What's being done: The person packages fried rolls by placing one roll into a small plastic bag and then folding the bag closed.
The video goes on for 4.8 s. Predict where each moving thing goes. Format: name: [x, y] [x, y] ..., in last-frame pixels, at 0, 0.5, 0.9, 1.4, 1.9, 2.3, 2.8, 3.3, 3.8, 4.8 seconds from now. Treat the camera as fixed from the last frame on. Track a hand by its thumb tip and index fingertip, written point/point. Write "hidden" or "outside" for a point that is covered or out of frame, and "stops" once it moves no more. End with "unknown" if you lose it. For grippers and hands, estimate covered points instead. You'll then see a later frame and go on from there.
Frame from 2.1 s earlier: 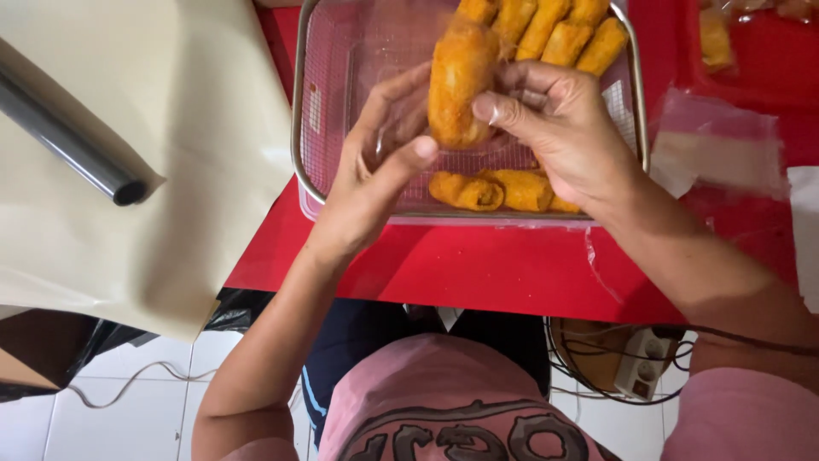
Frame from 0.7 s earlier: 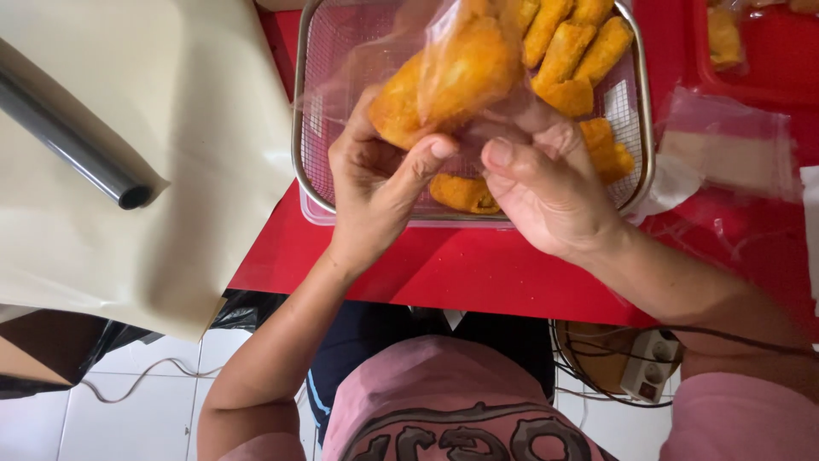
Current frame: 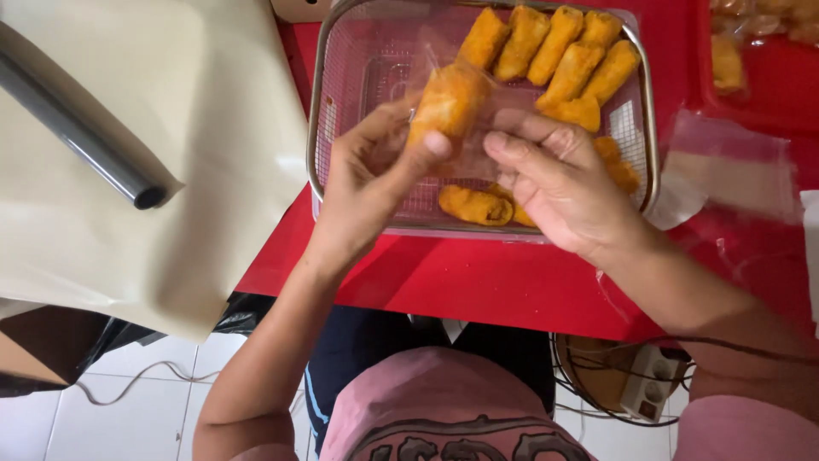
breaded fried roll: [448, 109] [437, 138] [443, 144] [436, 158] [431, 161] [433, 166] [392, 145] [391, 145] [397, 138] [409, 132]
small clear plastic bag: [461, 113] [453, 130] [460, 138] [462, 148] [461, 151] [455, 153] [432, 126] [429, 121] [435, 116] [434, 109]
left hand: [442, 149]/[437, 97] [447, 162]/[437, 107] [447, 162]/[427, 115] [432, 148]/[442, 128] [450, 175]/[456, 154] [429, 147]/[448, 131] [381, 112]/[398, 112] [381, 115]/[391, 111] [379, 100]/[394, 101] [389, 97]/[389, 103]
right hand: [497, 149]/[483, 128] [516, 122]/[480, 106] [509, 159]/[478, 122] [503, 184]/[477, 147] [502, 165]/[464, 154] [510, 134]/[471, 111] [702, 176]/[696, 125] [649, 200]/[640, 188] [632, 198]/[653, 131] outside

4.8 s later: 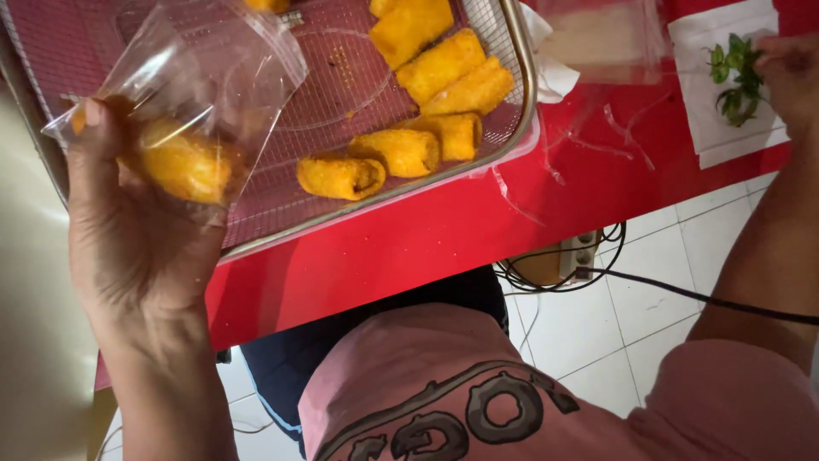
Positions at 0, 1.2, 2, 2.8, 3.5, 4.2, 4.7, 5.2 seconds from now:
breaded fried roll: [164, 151] [194, 154] [129, 175] [141, 172] [180, 188] [184, 172] [143, 166] [145, 164]
small clear plastic bag: [189, 105] [232, 108] [130, 127] [158, 147] [192, 168] [201, 148] [150, 108] [142, 108]
small green chili: hidden [522, 40] hidden [136, 143] [173, 169] [188, 165] [138, 173] [128, 176]
left hand: [88, 117]/[106, 120] [147, 134]/[199, 74] [56, 177]/[116, 123] [90, 173]/[124, 116] [146, 183]/[173, 126] [130, 176]/[169, 103] [85, 168]/[137, 100] [79, 150]/[129, 93]
right hand: [767, 53]/[767, 39] [542, 59]/[554, 5] outside [246, 155]/[203, 116] [200, 162]/[122, 145] [236, 176]/[210, 147] [557, 18]/outside [505, 111]/[494, 22]

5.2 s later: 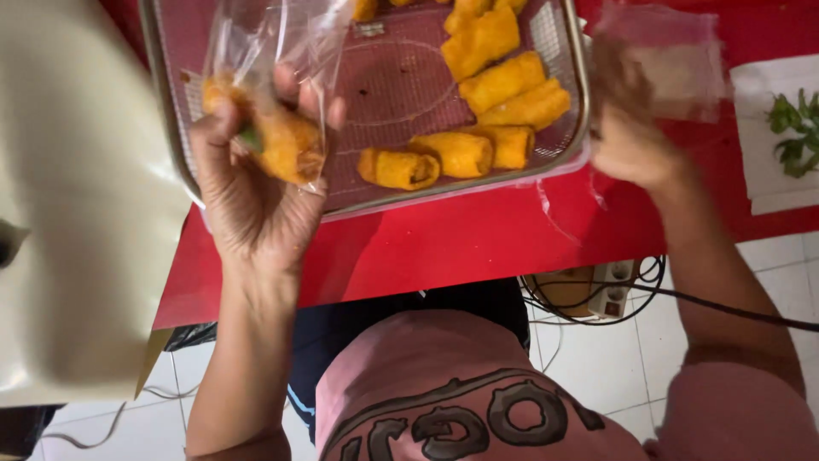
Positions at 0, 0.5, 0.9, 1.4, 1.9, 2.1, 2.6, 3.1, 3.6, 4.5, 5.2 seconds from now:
breaded fried roll: [266, 131] [281, 123] [270, 114] [232, 120] [199, 124] [206, 124] [223, 118] [318, 147] [344, 152] [339, 127] [339, 133]
small clear plastic bag: [275, 83] [293, 71] [305, 58] [265, 42] [236, 51] [226, 57] [212, 42] [306, 85] [336, 79] [332, 83] [331, 99]
small green chili: [251, 138] [270, 136] [295, 137] [263, 144] [234, 147] [237, 142] [245, 143] [331, 159] [360, 155] hidden hidden
left hand: [224, 110]/[265, 70] [245, 92]/[267, 68] [267, 87]/[270, 52] [217, 99]/[201, 53] [172, 106]/[174, 57] [170, 98]/[187, 60] [117, 148]/[145, 38] [195, 114]/[206, 101] [223, 88]/[240, 42] [304, 86]/[310, 41] [298, 87]/[307, 45]
right hand: [556, 134]/[560, 52] [601, 77]/[614, 44] [385, 164]/[352, 92] [349, 107]/[336, 72] [358, 73]/[372, 63] [360, 41]/outside [316, 70]/[286, 56] [381, 46]/[369, 55] [420, 36]/[390, 43] outside outside/[333, 4]

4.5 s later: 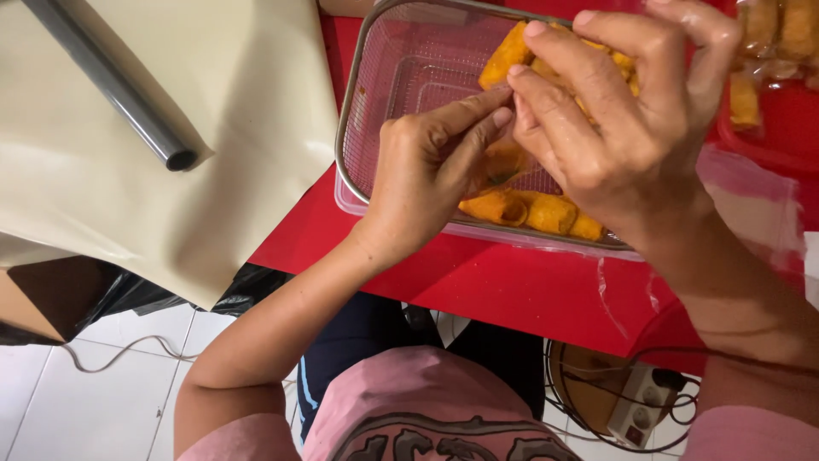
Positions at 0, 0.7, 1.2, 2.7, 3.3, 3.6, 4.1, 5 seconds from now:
breaded fried roll: [505, 159] [501, 163] [499, 169] [460, 157] [506, 184] [522, 213] [525, 218] [507, 219]
small clear plastic bag: [514, 128] [507, 138] [507, 140] [476, 109] [535, 138] [543, 174] [536, 181] [510, 198]
small green chili: hidden hidden hidden [474, 163] [518, 194] [535, 225] [538, 221] [527, 221]
left hand: [498, 124]/[510, 98] [499, 123]/[512, 99] [495, 130]/[511, 103] [424, 70]/[446, 44] [472, 90]/[495, 71] [503, 127]/[530, 109] [493, 200]/[508, 157] [465, 182]/[483, 169]
right hand: [512, 69]/[518, 59] [511, 62]/[532, 80] [519, 74]/[527, 71] [606, 242]/[608, 256] [594, 222]/[593, 224] [594, 225]/[516, 172] [576, 197]/[540, 174] [566, 228]/[556, 178]

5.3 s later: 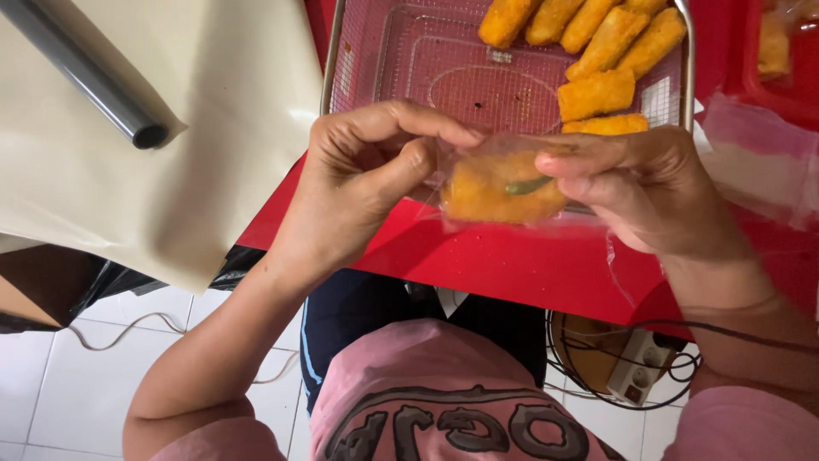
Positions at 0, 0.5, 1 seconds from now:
left hand: [434, 154]/[464, 138] [432, 156]/[448, 152] [454, 190]/[466, 143]
right hand: [573, 193]/[563, 176] [568, 205]/[560, 197] [566, 212]/[554, 209]

